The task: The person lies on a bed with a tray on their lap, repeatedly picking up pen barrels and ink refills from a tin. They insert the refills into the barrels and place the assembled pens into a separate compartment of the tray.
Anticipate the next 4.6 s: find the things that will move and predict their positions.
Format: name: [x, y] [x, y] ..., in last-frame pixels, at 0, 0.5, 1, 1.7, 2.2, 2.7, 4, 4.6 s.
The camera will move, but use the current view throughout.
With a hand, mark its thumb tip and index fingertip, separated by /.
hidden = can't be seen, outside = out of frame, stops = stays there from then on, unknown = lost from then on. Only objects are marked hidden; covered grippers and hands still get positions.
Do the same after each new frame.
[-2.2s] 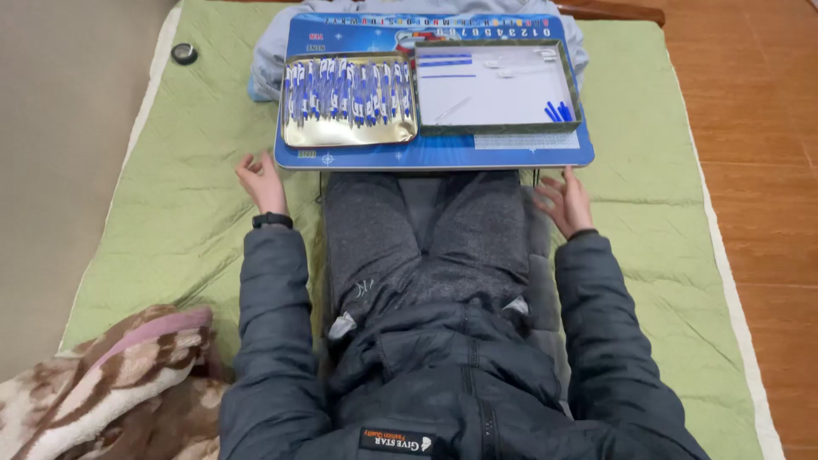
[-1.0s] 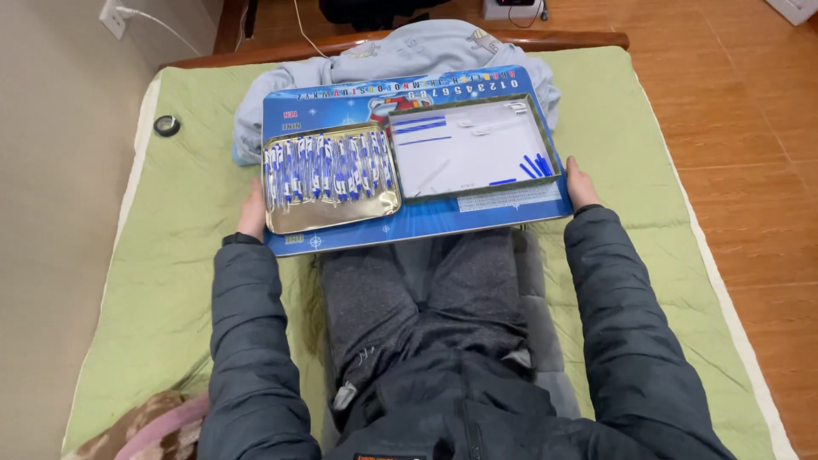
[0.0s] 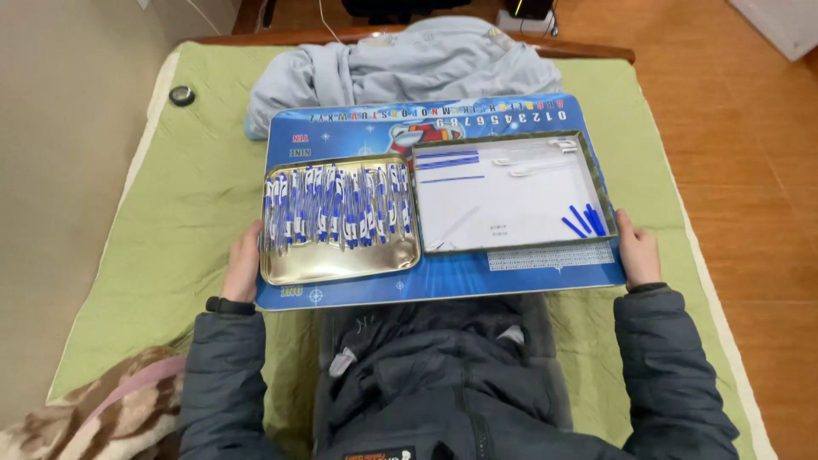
clear pen barrel with white clip: [458, 225] [458, 225] [458, 225] [458, 225] [452, 234] [443, 248] [417, 268] [417, 268]
left hand: [265, 214]/[268, 219] [267, 206]/[273, 218] [279, 217]/[269, 205] [401, 258]/[398, 256] [410, 260]/[409, 255] [435, 267]/[432, 246] [430, 272]/[435, 269] [429, 270]/[433, 267]
right hand: [618, 215]/[614, 247] [605, 228]/[599, 247] [627, 219]/[629, 216] [470, 254]/[473, 249] [467, 229]/[460, 215] [470, 254]/[463, 245] [433, 254]/[433, 246] [440, 251]/[443, 248]

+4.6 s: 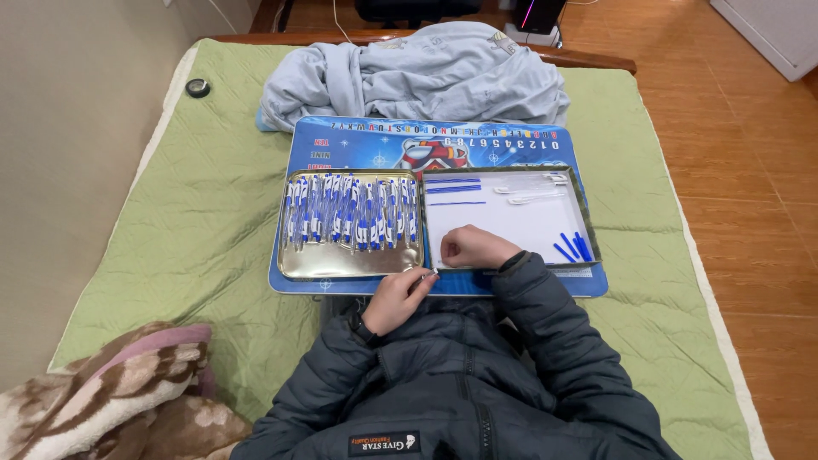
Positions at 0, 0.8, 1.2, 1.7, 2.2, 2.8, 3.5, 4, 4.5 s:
thin blue ink refill: [458, 203] [458, 203] [458, 203] [454, 203] [459, 207] [454, 283] [455, 289] [458, 286] [465, 271]
right hand: [443, 263]/[446, 260] [440, 271]/[432, 266] [437, 272]/[432, 263] [442, 216]/[443, 209] [459, 209]/[453, 204] [458, 292]/[448, 275] [465, 289]/[452, 288] [470, 287]/[459, 289] [489, 268]/[474, 269]

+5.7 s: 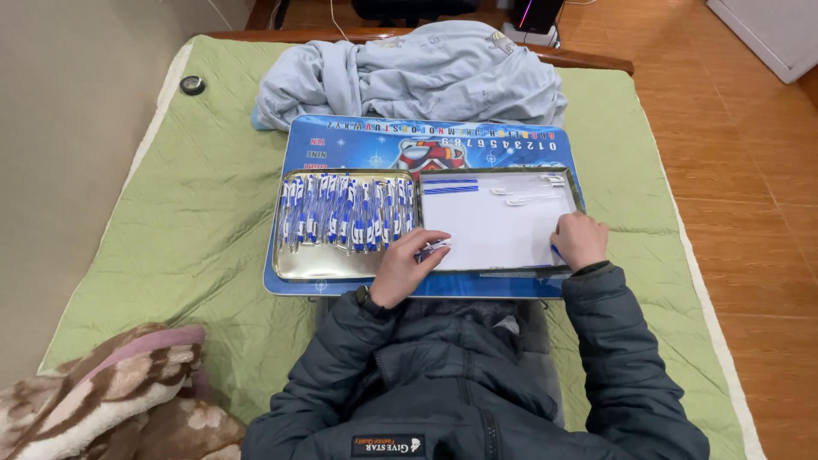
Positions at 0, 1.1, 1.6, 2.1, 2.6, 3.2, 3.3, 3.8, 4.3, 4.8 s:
clear pen barrel with white clip: [428, 249] [436, 211] [432, 213] [431, 217] [437, 207] [442, 210] [444, 213] [448, 215] [446, 211] [415, 197]
blue pen grip section: [560, 252] [460, 196] [458, 199] [453, 204] [463, 199] hidden hidden hidden [437, 216] [407, 203]
left hand: [448, 252]/[451, 239] [448, 211]/[454, 200] [446, 213]/[448, 204] [447, 215]/[447, 208] [436, 215]/[439, 189] [430, 213]/[432, 208] [434, 216]/[438, 210] [438, 219]/[442, 213] [435, 220]/[444, 208] [405, 210]/[411, 200]
right hand: [554, 236]/[560, 236] [465, 199]/[468, 185] [462, 201]/[465, 187] [461, 198]/[463, 192] [471, 195]/[473, 196] [459, 205]/[460, 208] [462, 211]/[464, 215] [479, 201]/[461, 202] [492, 195]/[461, 197] [492, 194]/[466, 186]

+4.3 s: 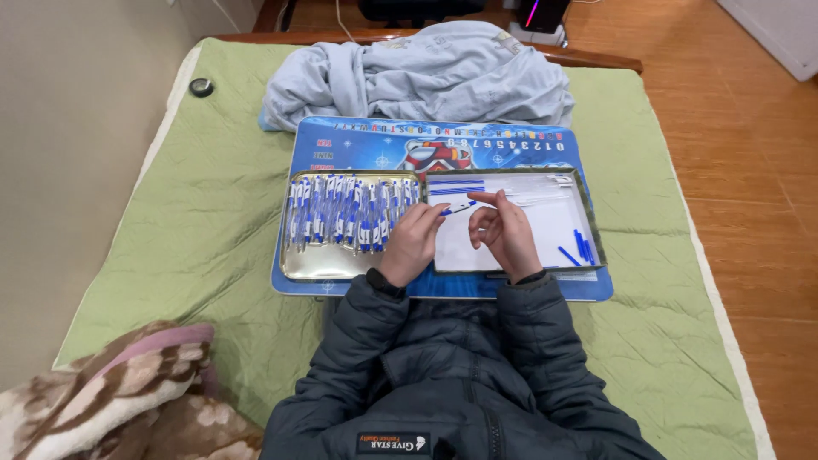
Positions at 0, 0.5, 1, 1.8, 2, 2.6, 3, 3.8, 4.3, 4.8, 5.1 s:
clear pen barrel with white clip: [454, 208] [423, 194] [306, 198] [315, 199] hidden hidden hidden hidden hidden hidden hidden
blue pen grip section: [445, 213] [415, 200] hidden hidden hidden hidden hidden hidden hidden hidden hidden
clear pen barrel with white clip: hidden hidden [531, 200] [531, 200] [531, 200] [528, 191] [457, 208] [408, 208] stops
left hand: [442, 218]/[452, 206] [412, 207]/[418, 198] [319, 203]/[306, 190] [330, 197]/[320, 193] [335, 196]/[329, 193] [351, 197]/[351, 194] [446, 230]/[449, 211] [413, 215]/[408, 196] stops
right hand: [499, 193]/[468, 195] [500, 192]/[474, 184] [529, 185]/[507, 179] [563, 177]/[544, 181] [532, 201]/[534, 186] [531, 199]/[529, 188] [455, 222]/[453, 206] [436, 258]/[434, 245] [448, 258]/[448, 256] [492, 235]/[495, 241] [494, 244]/[501, 254]

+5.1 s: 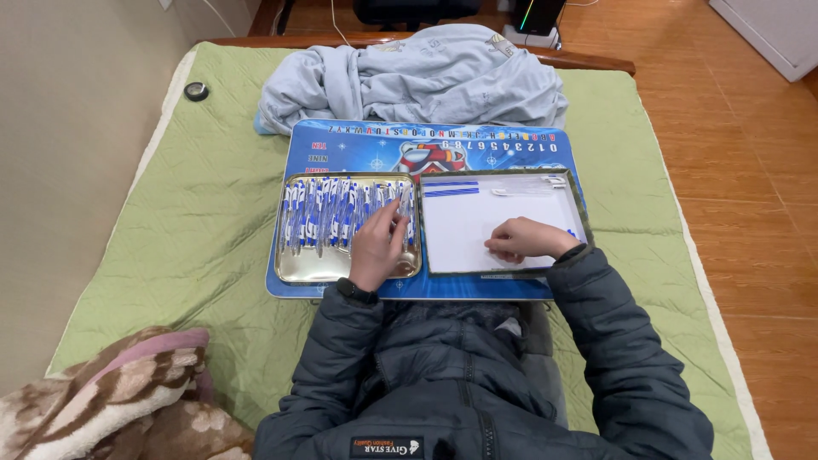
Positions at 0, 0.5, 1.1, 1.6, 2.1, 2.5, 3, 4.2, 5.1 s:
clear pen barrel with white clip: [401, 208] [402, 208] [402, 208] [403, 210] [409, 210] [411, 211] [412, 212] [417, 219] [433, 227]
left hand: [405, 220]/[400, 202] [407, 219]/[401, 200] [407, 222]/[401, 203] [407, 224]/[402, 204] [409, 227]/[408, 204] [410, 230]/[408, 208] [412, 230]/[410, 209] [417, 233]/[418, 212] [423, 234]/[435, 219]
right hand: [489, 246]/[496, 256] [446, 256]/[450, 267] [450, 269]/[450, 262] [443, 266]/[443, 261] [428, 269]/[429, 259] [429, 271]/[429, 261] [429, 267]/[430, 254] [476, 210]/[472, 187] [455, 218]/[450, 213]

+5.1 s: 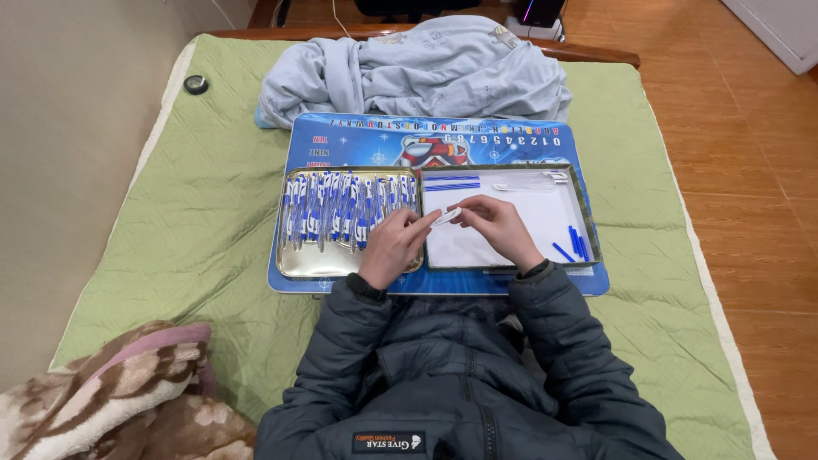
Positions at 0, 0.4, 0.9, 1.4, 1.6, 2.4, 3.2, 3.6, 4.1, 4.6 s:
clear pen barrel with white clip: [437, 221] [436, 219] [434, 217] [433, 218] [413, 207] [411, 200] [411, 200] [411, 201] [413, 209] [410, 202]
thin blue ink refill: [452, 189] [452, 189] [452, 189] [452, 189] [452, 189] [449, 188] [479, 175] [456, 168] [452, 179] hidden
left hand: [426, 228]/[439, 213] [423, 224]/[437, 211] [420, 224]/[435, 209] [420, 225]/[435, 207] [409, 215]/[416, 194] [409, 214]/[412, 195] [407, 216]/[412, 196] [407, 216]/[412, 197] [413, 220]/[419, 202] [407, 217]/[410, 199]
right hand: [460, 212]/[454, 206] [462, 210]/[458, 205] [461, 209]/[457, 203] [457, 209]/[450, 198] [461, 198]/[461, 164] [455, 184]/[454, 187] [473, 167]/[466, 155] [470, 165]/[468, 157] [477, 159]/[480, 146] [467, 183]/[476, 128]

